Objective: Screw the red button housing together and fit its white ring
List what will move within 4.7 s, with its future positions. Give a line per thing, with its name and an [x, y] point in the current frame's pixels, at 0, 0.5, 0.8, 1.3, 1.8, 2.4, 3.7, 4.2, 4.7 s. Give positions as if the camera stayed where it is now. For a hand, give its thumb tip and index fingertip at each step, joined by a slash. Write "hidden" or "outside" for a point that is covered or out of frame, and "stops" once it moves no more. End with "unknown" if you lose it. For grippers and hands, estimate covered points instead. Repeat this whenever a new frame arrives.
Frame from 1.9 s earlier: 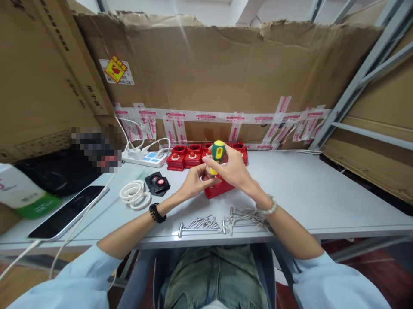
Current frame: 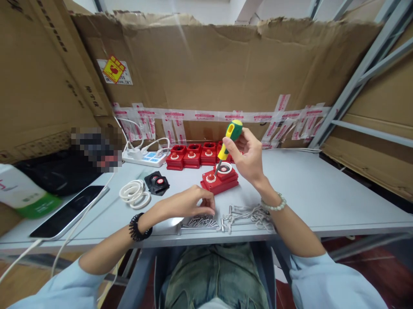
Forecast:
green and yellow screwdriver: [229, 140] [222, 142] [209, 146] [208, 147] [201, 145] [204, 145] [207, 147] [205, 145] [209, 147]
left hand: [217, 215]/[213, 214] [212, 191]/[209, 168] [219, 189]/[209, 181] [218, 189]/[208, 181] [218, 189]/[209, 180] [207, 167]/[209, 168] [209, 168]/[209, 165] [208, 167]/[209, 166] [206, 175]/[208, 173]
right hand: [224, 138]/[228, 135] [215, 140]/[222, 138] [203, 146]/[209, 143] [202, 148]/[207, 144] [195, 148]/[199, 136] [201, 150]/[200, 139] [196, 150]/[201, 143] [196, 149]/[205, 148] [200, 152]/[207, 147]

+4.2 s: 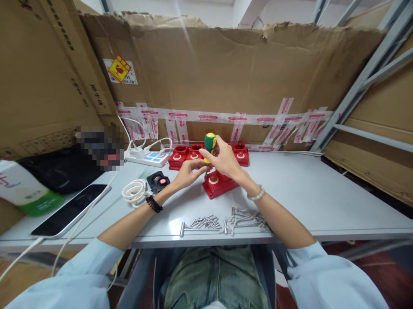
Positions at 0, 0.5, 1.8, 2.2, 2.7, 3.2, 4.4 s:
green and yellow screwdriver: [209, 146] [214, 148] [234, 143] [248, 146] [242, 155] [234, 164] [254, 151]
red button housing cover: [220, 180] [220, 180] [220, 180] [220, 180] [222, 177] [215, 178] [230, 151]
white plastic ring: [226, 170] [226, 170] [226, 170] [226, 170] [226, 170] [219, 172] [239, 145]
left hand: [212, 168]/[212, 167] [209, 176]/[211, 174] [214, 214]/[211, 214] [213, 181]/[212, 168] [219, 192]/[213, 168] unknown
right hand: [201, 150]/[209, 150] [204, 153]/[211, 148] [227, 145]/[236, 132] [243, 150]/[245, 139] [231, 159]/[240, 160] [224, 178]/[228, 167] [236, 152]/[247, 153]

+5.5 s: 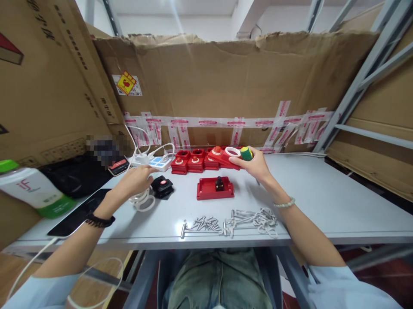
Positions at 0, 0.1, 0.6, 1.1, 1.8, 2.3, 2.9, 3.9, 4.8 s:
green and yellow screwdriver: [247, 154] [246, 155] [237, 165] [232, 166] [228, 172] [227, 173] [223, 180] [227, 175] [231, 170]
red button housing cover: [224, 157] [223, 157] [220, 170] [220, 163] [217, 170] [216, 164] [210, 172] [216, 165] [220, 163]
white plastic ring: [233, 152] [232, 152] [222, 166] [210, 161] [208, 163] [209, 163] [203, 172] [208, 164] [210, 164]
left hand: [151, 176]/[158, 171] [162, 174]/[169, 168] [224, 178]/[228, 157] [216, 168]/[216, 151] [208, 165]/[211, 159] [205, 158]/[212, 162] [206, 155]/[203, 177] [202, 159]/[207, 155] [212, 172]/[213, 155]
right hand: [229, 158]/[239, 157] [229, 159]/[239, 158] [222, 176]/[231, 166] [220, 176]/[221, 153] [216, 179]/[217, 157] [216, 181]/[220, 151] [214, 188]/[213, 157] [215, 182]/[220, 153] [218, 176]/[224, 153]

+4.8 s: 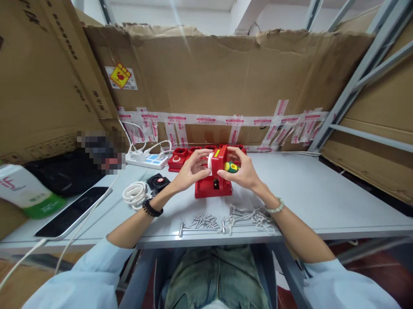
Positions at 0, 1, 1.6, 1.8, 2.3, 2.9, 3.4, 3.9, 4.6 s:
green and yellow screwdriver: [231, 168] [232, 165] [242, 157] [238, 170] [238, 175] [249, 188] stops
red button housing cover: [219, 161] [221, 160] [207, 153] [207, 158] [214, 163] [215, 159] [228, 158] stops
white plastic ring: [210, 162] [186, 181] [186, 181] [186, 181] [186, 181] [186, 181] [186, 181] [188, 179] [218, 158]
left hand: [211, 170]/[212, 153] [205, 171]/[208, 157] [205, 169]/[204, 154] [205, 170]/[202, 155] [208, 176]/[206, 160] [211, 176]/[208, 158] [190, 160]/[190, 154] [189, 184]/[190, 175] [219, 162]/[219, 147]
right hand: [217, 174]/[223, 151] [218, 169]/[225, 148] [227, 159]/[232, 153] [234, 172]/[237, 171] [235, 179]/[237, 176] [220, 175]/[218, 150] [226, 162]/[229, 151] [224, 162]/[229, 151] [219, 176]/[226, 151]

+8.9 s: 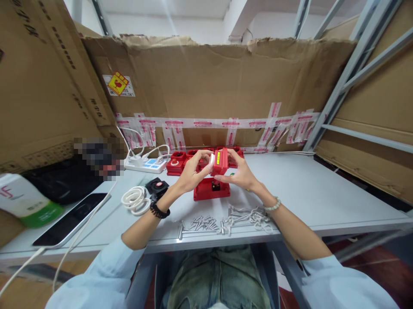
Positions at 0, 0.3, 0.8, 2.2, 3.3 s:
red button housing cover: [219, 162] [219, 162] [220, 162] [231, 172] [220, 166]
left hand: [213, 164]/[213, 154] [212, 164]/[212, 155] [213, 165]/[212, 153] [219, 174]/[224, 155] [188, 157]/[181, 146]
right hand: [215, 179]/[219, 153] [215, 180]/[219, 154] [216, 177]/[218, 154] [228, 152]/[217, 163] [220, 160]/[219, 156]

